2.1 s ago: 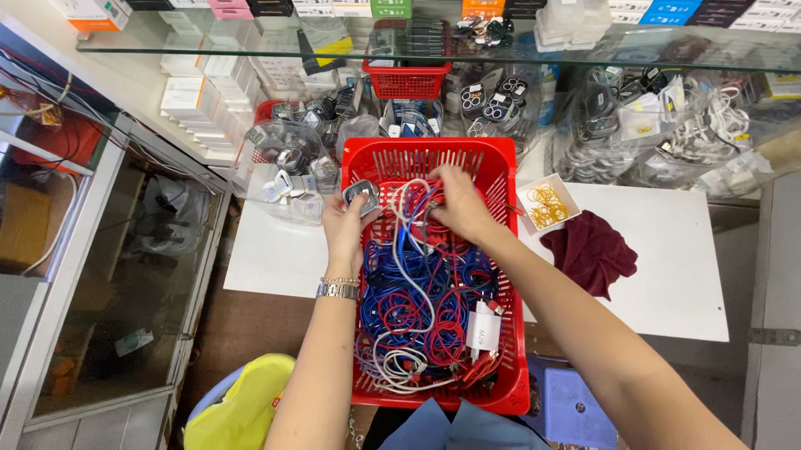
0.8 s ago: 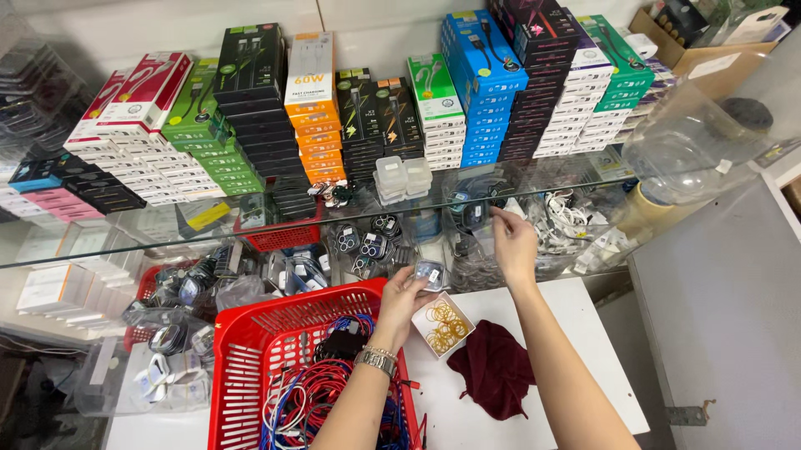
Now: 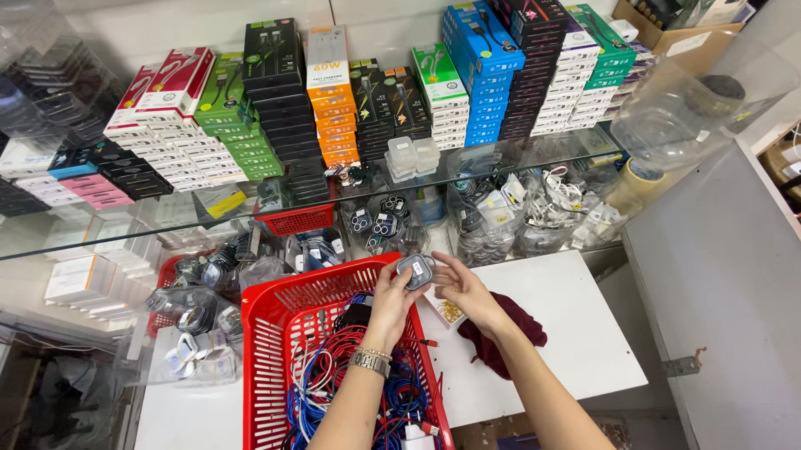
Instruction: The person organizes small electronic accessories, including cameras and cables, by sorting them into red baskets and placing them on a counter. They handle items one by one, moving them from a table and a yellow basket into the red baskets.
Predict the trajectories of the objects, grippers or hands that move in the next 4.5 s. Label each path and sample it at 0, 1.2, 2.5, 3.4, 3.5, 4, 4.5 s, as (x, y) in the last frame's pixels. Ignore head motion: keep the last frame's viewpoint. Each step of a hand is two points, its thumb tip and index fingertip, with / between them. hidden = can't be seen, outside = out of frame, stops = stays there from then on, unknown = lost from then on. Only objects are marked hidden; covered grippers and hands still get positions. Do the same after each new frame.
small clear plastic case with dark contents: (416, 271) (405, 312) (419, 318) (388, 309) (388, 307) (405, 304) (362, 319)
thin yellow rubber band: hidden hidden hidden hidden hidden (426, 291) (386, 312)
left hand: (406, 268)/(407, 259) (397, 304)/(413, 295) (410, 316)/(426, 309) (381, 303)/(383, 295) (384, 301)/(390, 296) (400, 299)/(412, 295) (356, 312)/(370, 306)
right hand: (440, 292)/(433, 257) (449, 259)/(432, 267) (467, 380)/(469, 367) (442, 301)/(447, 297) (442, 298)/(447, 298) (430, 294)/(430, 293) (411, 289)/(398, 302)

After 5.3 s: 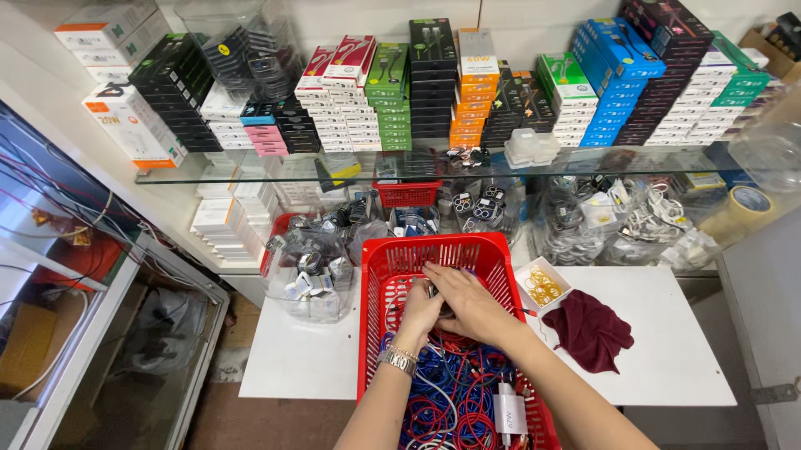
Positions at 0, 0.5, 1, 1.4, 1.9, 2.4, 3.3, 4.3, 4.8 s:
small clear plastic case with dark contents: (439, 299) (436, 303) (453, 283) (464, 286) (443, 267) (496, 264) (522, 209) (608, 189) hidden
left hand: (446, 288)/(440, 282) (439, 288)/(445, 284) (448, 294)/(445, 281) (460, 298)/(452, 286) (443, 272)/(439, 265) (488, 263)/(487, 259) (509, 220)/(510, 214) (570, 216)/(567, 207) (480, 249)/(488, 244)
right hand: (441, 321)/(429, 267) (433, 319)/(426, 277) (470, 280)/(454, 264) (463, 304)/(468, 292) (487, 268)/(482, 256) (511, 269)/(499, 264) (537, 216)/(532, 211) (594, 181)/(600, 184) (522, 252)/(515, 252)

